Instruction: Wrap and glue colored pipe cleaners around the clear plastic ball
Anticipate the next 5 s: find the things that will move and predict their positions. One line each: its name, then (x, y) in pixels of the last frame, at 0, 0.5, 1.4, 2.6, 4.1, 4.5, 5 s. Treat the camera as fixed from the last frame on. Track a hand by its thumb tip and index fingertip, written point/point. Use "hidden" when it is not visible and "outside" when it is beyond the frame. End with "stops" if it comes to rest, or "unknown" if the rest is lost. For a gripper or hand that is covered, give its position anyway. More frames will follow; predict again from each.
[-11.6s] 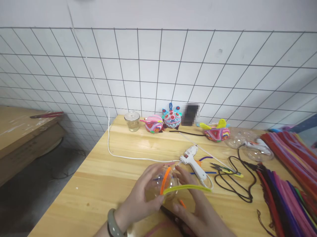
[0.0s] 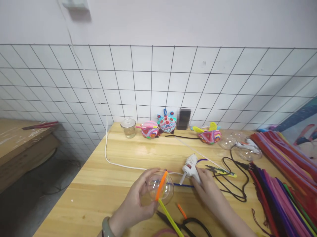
yellow pipe cleaner: (170, 218) (170, 216) (176, 214) (176, 181) (174, 177) (168, 178) (163, 180)
white hot glue gun: (191, 169) (184, 166) (187, 168) stops
left hand: (161, 202)/(159, 170) (159, 198)/(158, 169) (160, 198)/(158, 169) (164, 205)/(163, 172) (164, 202)/(162, 172) (160, 195)/(163, 174) (160, 188)/(161, 174)
right hand: (193, 177)/(190, 170) (189, 174)/(187, 165) (186, 179)/(185, 167) (170, 186)/(168, 189) (167, 183)/(169, 187) (165, 183)/(166, 188) (161, 184)/(161, 189)

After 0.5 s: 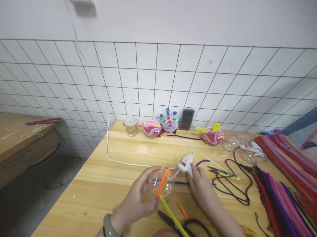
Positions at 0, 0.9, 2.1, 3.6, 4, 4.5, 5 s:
yellow pipe cleaner: (173, 217) (178, 214) (178, 182) (176, 177) (171, 178) (165, 180) (165, 178)
left hand: (162, 198)/(160, 169) (162, 198)/(160, 169) (166, 205)/(165, 172) (166, 202)/(165, 172) (163, 195)/(165, 174) (163, 188)/(163, 174) (163, 190)/(162, 175)
right hand: (191, 174)/(188, 165) (188, 180)/(188, 168) (172, 186)/(171, 189) (170, 183)/(171, 187) (167, 183)/(168, 188) (163, 184)/(163, 189) (163, 182)/(165, 191)

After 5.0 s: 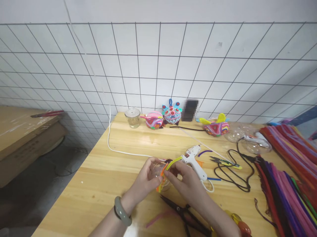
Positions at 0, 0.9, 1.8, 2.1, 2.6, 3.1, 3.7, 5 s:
yellow pipe cleaner: (168, 167) (166, 168) (146, 168) (167, 174) (175, 177) (177, 182) (164, 169) (153, 164)
white hot glue gun: (193, 161) (193, 161) (193, 161) (193, 161) (193, 161) (193, 161) (192, 156) (237, 164)
left hand: (166, 177)/(164, 164) (165, 176)/(163, 163) (150, 167)/(155, 157) (163, 183)/(166, 161) (167, 187)/(167, 164) (165, 187)/(166, 164) (162, 178)/(158, 157) (154, 174)/(159, 154)
right hand: (166, 170)/(168, 178) (166, 168)/(165, 175) (176, 169)/(171, 165) (174, 170)/(170, 166) (176, 179)/(173, 177) (182, 184)/(180, 185) (194, 170)/(191, 162) (217, 174)/(214, 167)

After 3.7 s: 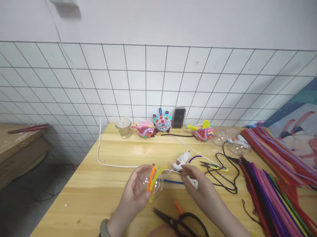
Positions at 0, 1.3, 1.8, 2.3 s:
yellow pipe cleaner: (155, 180) (143, 176) (156, 179) (169, 191)
white hot glue gun: (183, 163) (221, 168) (216, 172) (209, 177)
left hand: (152, 190)/(148, 168) (144, 186)/(150, 164) (153, 194)/(149, 166) (157, 206)/(157, 170)
right hand: (185, 177)/(182, 170) (205, 179)/(203, 172) unknown

